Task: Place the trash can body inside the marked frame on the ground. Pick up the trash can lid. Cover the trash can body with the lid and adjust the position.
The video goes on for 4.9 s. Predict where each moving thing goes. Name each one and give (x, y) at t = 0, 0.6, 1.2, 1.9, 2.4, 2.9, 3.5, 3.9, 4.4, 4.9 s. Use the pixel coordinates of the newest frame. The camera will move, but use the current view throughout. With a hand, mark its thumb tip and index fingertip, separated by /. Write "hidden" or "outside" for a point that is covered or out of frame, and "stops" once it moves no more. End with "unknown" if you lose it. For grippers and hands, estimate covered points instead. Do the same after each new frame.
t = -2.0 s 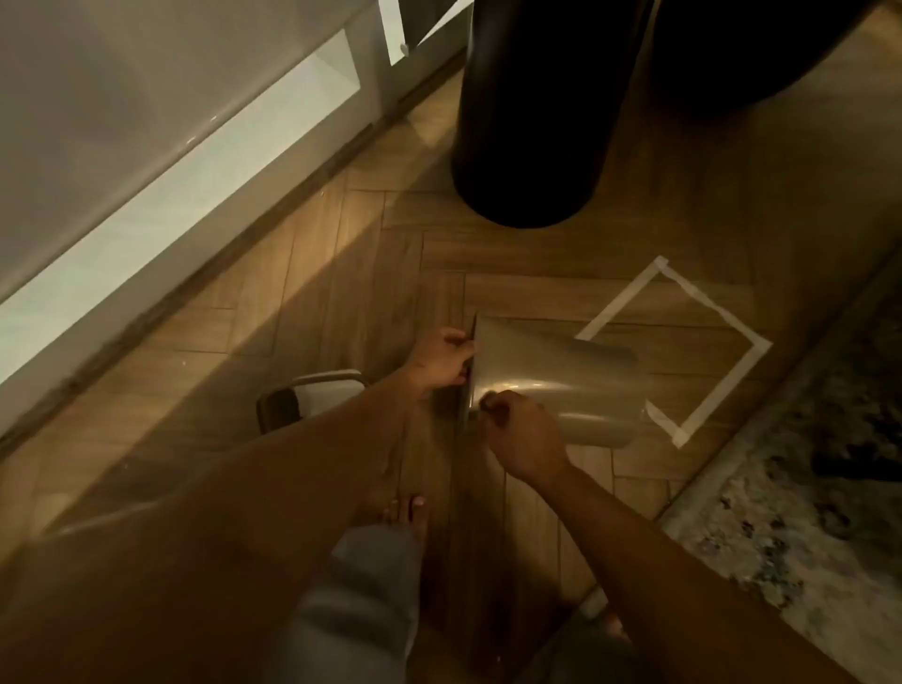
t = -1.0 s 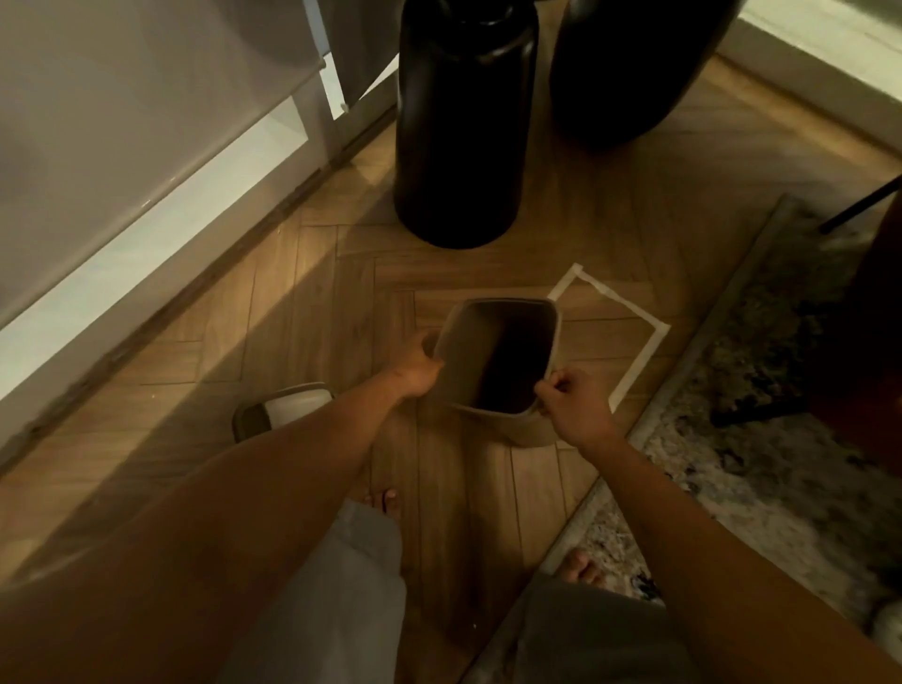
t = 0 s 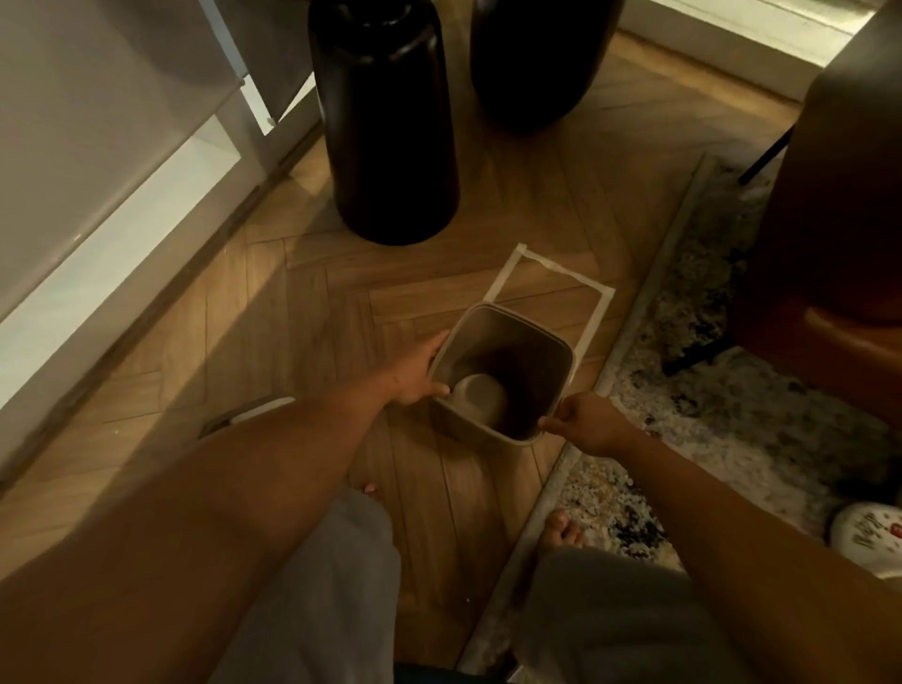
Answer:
beige trash can body: (502, 377) (509, 388) (502, 392) (501, 402) stops
beige swing lid with white flap: (254, 417) (254, 417) (254, 417) (261, 443) (265, 446) (268, 432) (333, 326) (427, 284) (547, 249) (542, 264)
left hand: (447, 394)/(450, 330) (461, 421)/(465, 334) (405, 342)/(385, 333) (234, 414)/(214, 414) (223, 439)/(201, 435) (209, 408)/(211, 399) (250, 292)/(249, 256) (368, 247)/(360, 213) (483, 251)/(461, 220) (472, 255)/(472, 273)
right hand: (539, 419)/(564, 433) (536, 451)/(567, 361) (479, 344)/(498, 293) (325, 393)/(337, 362) (286, 428)/(297, 405) (301, 408)/(315, 385) (358, 337)/(374, 297) (367, 372)/(385, 340) (573, 262)/(562, 284) (627, 257)/(603, 254)

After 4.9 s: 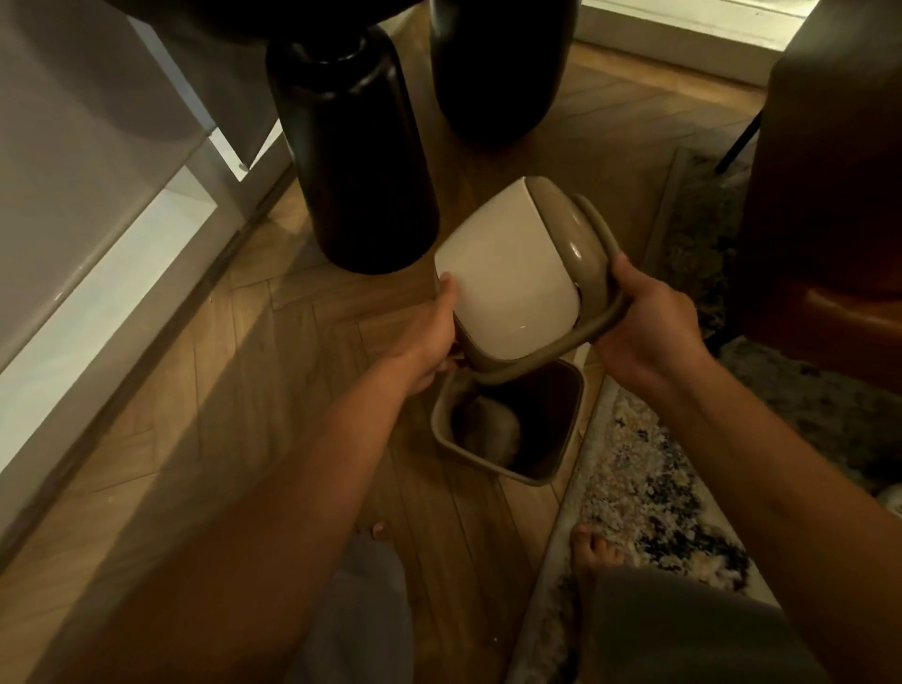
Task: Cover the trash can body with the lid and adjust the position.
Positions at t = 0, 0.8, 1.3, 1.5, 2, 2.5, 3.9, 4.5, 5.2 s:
beige trash can body: (507, 420) (507, 420) (507, 420) (507, 420) (507, 420) (507, 420) (507, 420) (508, 442) (521, 410)
beige swing lid with white flap: (524, 276) (525, 358) (526, 391) (526, 400) (526, 403) (522, 402) (529, 409) (527, 406) (540, 365)
left hand: (451, 277)/(455, 294) (478, 345)/(466, 337) (475, 378)/(471, 361) (476, 381)/(472, 360) (468, 388)/(459, 366) (468, 389)/(463, 371) (491, 399)/(476, 331) (499, 460)/(465, 358) (507, 436)/(475, 328)
right hand: (610, 260)/(585, 259) (590, 384)/(583, 385) (582, 427)/(612, 447) (577, 441)/(598, 462) (567, 443)/(597, 462) (576, 438)/(587, 461) (546, 430)/(581, 351) (513, 493)/(592, 397) (531, 444)/(596, 370)

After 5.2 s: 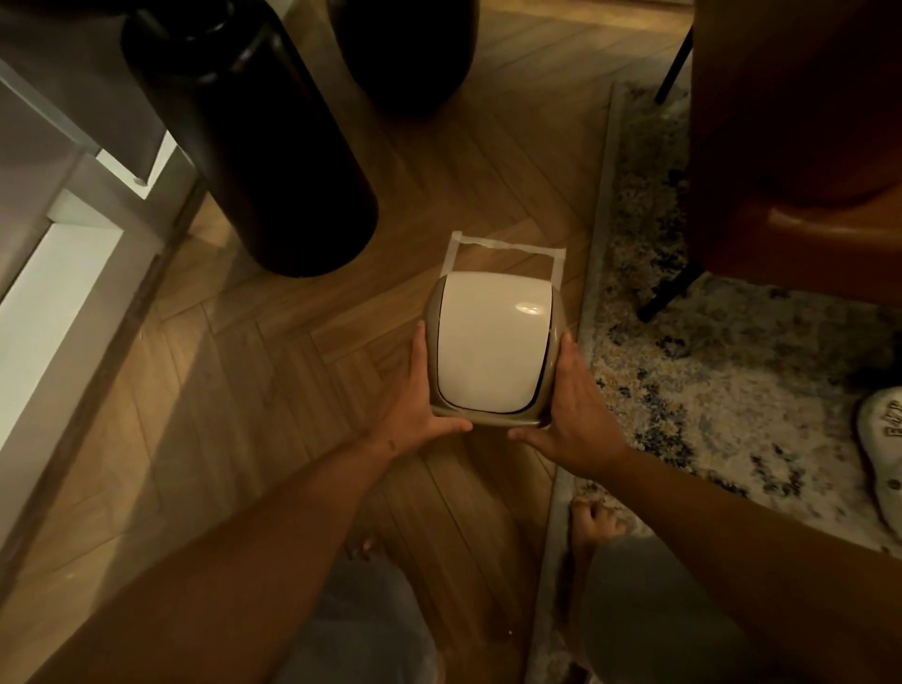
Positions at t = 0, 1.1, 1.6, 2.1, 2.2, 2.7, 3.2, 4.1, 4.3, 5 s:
beige trash can body: (490, 395) (495, 362) (498, 349) (507, 306) (508, 298) (509, 263) (508, 244) (511, 248) (511, 263) (513, 254)
beige swing lid with white flap: (493, 347) (497, 320) (500, 305) (509, 262) (510, 254) (512, 216) (512, 186) (519, 198) (515, 209) (518, 194)
left hand: (478, 427)/(421, 316) (479, 397)/(423, 294) (484, 380)/(434, 283) (491, 333)/(441, 243) (490, 325)/(442, 238) (490, 282)/(447, 199) (489, 251)/(445, 171) (486, 255)/(463, 202) (491, 261)/(466, 208) (476, 250)/(451, 210)
right hand: (504, 432)/(561, 338) (505, 401)/(576, 309) (507, 389)/(564, 297) (513, 328)/(576, 252) (512, 320)/(575, 244) (517, 285)/(577, 210) (521, 257)/(576, 183) (528, 271)/(568, 210) (534, 284)/(568, 224) (567, 257)/(578, 220)

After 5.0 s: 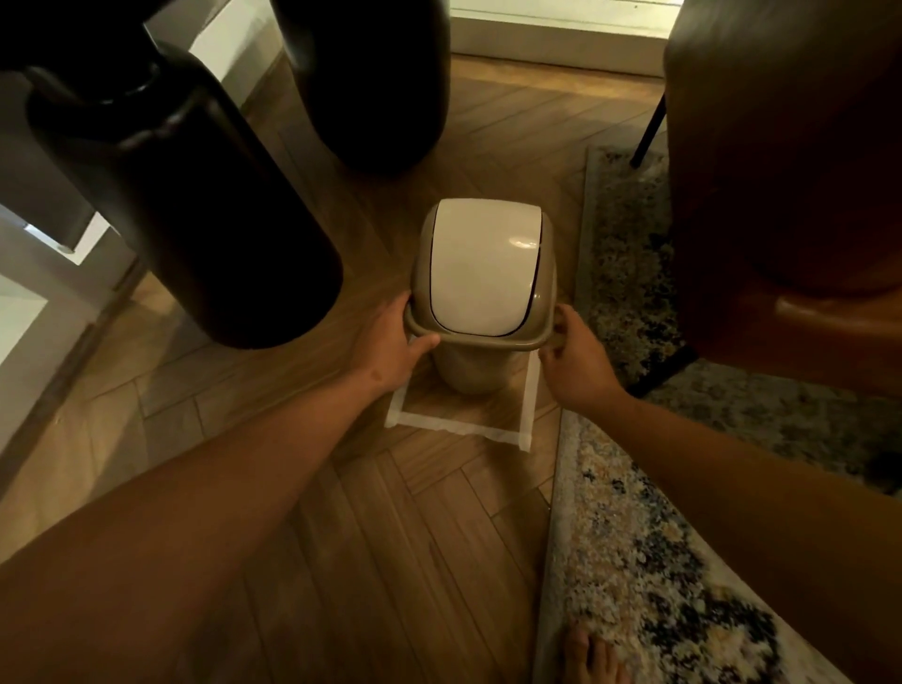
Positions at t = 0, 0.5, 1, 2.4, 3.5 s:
left hand: (437, 335)/(409, 288) (418, 336)/(405, 296) (432, 346)/(416, 266) (416, 325)/(398, 292) (417, 330)/(396, 295)
right hand: (543, 344)/(554, 301) (539, 348)/(547, 326) (514, 370)/(543, 271) (525, 346)/(555, 306) (525, 349)/(554, 306)

